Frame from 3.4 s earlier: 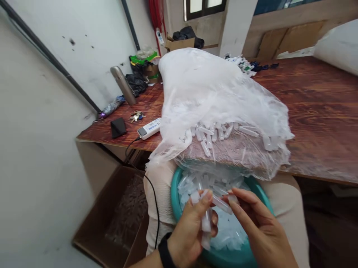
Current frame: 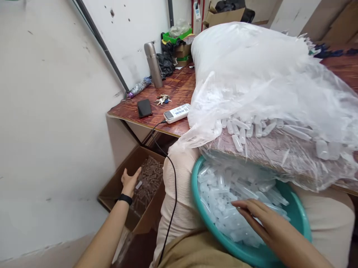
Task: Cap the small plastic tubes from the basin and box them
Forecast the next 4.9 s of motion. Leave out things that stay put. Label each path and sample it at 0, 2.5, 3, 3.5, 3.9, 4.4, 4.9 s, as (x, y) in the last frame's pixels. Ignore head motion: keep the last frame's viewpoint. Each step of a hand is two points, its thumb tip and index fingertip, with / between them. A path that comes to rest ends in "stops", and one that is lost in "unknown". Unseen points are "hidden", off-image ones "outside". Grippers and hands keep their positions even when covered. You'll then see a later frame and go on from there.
bunch of translucent plastic tubes: hidden hidden hidden (266, 220) (255, 218) (249, 217) (245, 217)
right hand: (239, 209)/(231, 204) (325, 259)/(266, 212) unknown

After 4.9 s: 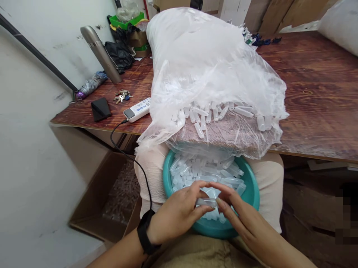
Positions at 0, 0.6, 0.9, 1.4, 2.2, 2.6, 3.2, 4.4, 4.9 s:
bunch of translucent plastic tubes: (208, 203) (210, 207) (203, 182) (200, 184) (202, 194) (198, 184) (188, 171) hidden hidden
left hand: (212, 208)/(211, 187) (217, 215)/(215, 187) (198, 187)/(204, 182) (200, 191)/(194, 182) (201, 201)/(197, 195) (204, 190)/(200, 189) (192, 174)/(190, 171) unknown
right hand: (221, 201)/(210, 182) (220, 207)/(210, 186) (211, 187)/(206, 181) (211, 183)/(203, 183) (209, 183)/(201, 171) (216, 188)/(207, 177) (202, 202)/(195, 194) (196, 198)/(199, 200) (193, 189)/(196, 193)

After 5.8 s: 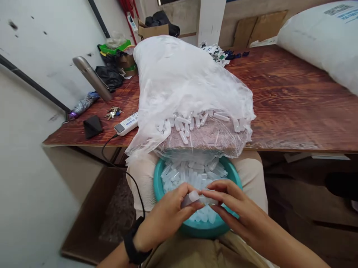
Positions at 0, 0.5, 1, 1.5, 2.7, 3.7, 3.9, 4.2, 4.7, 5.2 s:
bunch of translucent plastic tubes: (196, 198) (193, 212) (189, 199) (188, 180) (181, 195) (185, 191) (189, 190) (183, 188) (183, 190) (182, 193)
left hand: (201, 203)/(198, 200) (200, 216)/(199, 210) (190, 202)/(190, 198) (186, 182)/(183, 178) (191, 200)/(192, 191) (193, 197)/(194, 187) (192, 193)/(195, 187) (178, 191)/(179, 187) (185, 198)/(183, 196) (195, 199)/(191, 195)
right hand: (215, 206)/(199, 191) (212, 213)/(203, 191) (201, 200)/(194, 187) (189, 202)/(179, 201) (199, 194)/(192, 186) (201, 193)/(192, 181) (200, 178)/(194, 172) (192, 204)/(186, 203) (200, 202)/(192, 205) (209, 183)/(204, 178)

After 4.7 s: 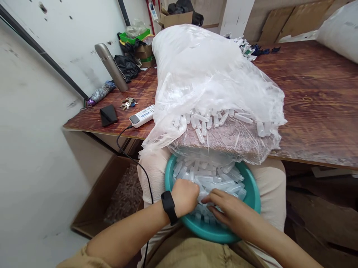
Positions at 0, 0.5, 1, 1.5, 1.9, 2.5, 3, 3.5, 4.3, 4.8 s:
bunch of translucent plastic tubes: (197, 190) (198, 193) (202, 206) (204, 219) (205, 217) (201, 227) (184, 234) hidden hidden hidden
small translucent plastic cap: hidden (230, 191) (223, 203) (224, 208) (226, 210) hidden hidden hidden hidden hidden
left hand: (197, 198)/(194, 195) (213, 202)/(208, 196) (212, 209)/(211, 200) (205, 204)/(210, 201) (208, 207)/(213, 202) (202, 215)/(208, 212) (185, 225)/(190, 216) (130, 184)/(123, 175) (194, 177)/(202, 177) (193, 189)/(203, 180)
right hand: (213, 205)/(204, 206) (229, 188)/(221, 180) (224, 211)/(214, 198) (228, 219)/(219, 209) (227, 215)/(221, 198) (223, 220)/(220, 226) (201, 223)/(201, 227) (210, 217)/(194, 215) (201, 211)/(206, 214) (215, 195)/(211, 187)

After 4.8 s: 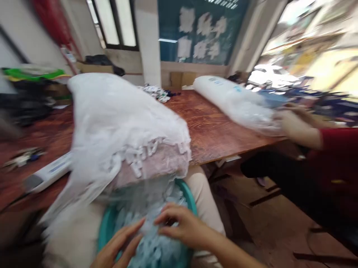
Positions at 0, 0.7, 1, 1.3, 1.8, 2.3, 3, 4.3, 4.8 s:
bunch of translucent plastic tubes: (149, 226) (142, 258) (151, 260) (152, 257) (151, 238) (142, 235) (127, 231) (135, 234) (132, 227)
left hand: (135, 242)/(145, 223) (149, 260)/(155, 241) (153, 267)/(158, 248) (151, 267)/(155, 247) (151, 246)/(155, 234) (142, 236)/(144, 232) (135, 225)/(137, 222) (143, 228)/(142, 226) (149, 230)/(152, 219)
right hand: (156, 235)/(153, 226) (161, 251)/(150, 248) (162, 247)/(157, 239) (163, 262)/(164, 257) (157, 242)/(167, 252) (158, 249)/(154, 262) (158, 233)/(155, 224) (153, 225)/(158, 256) (159, 255)/(152, 267)

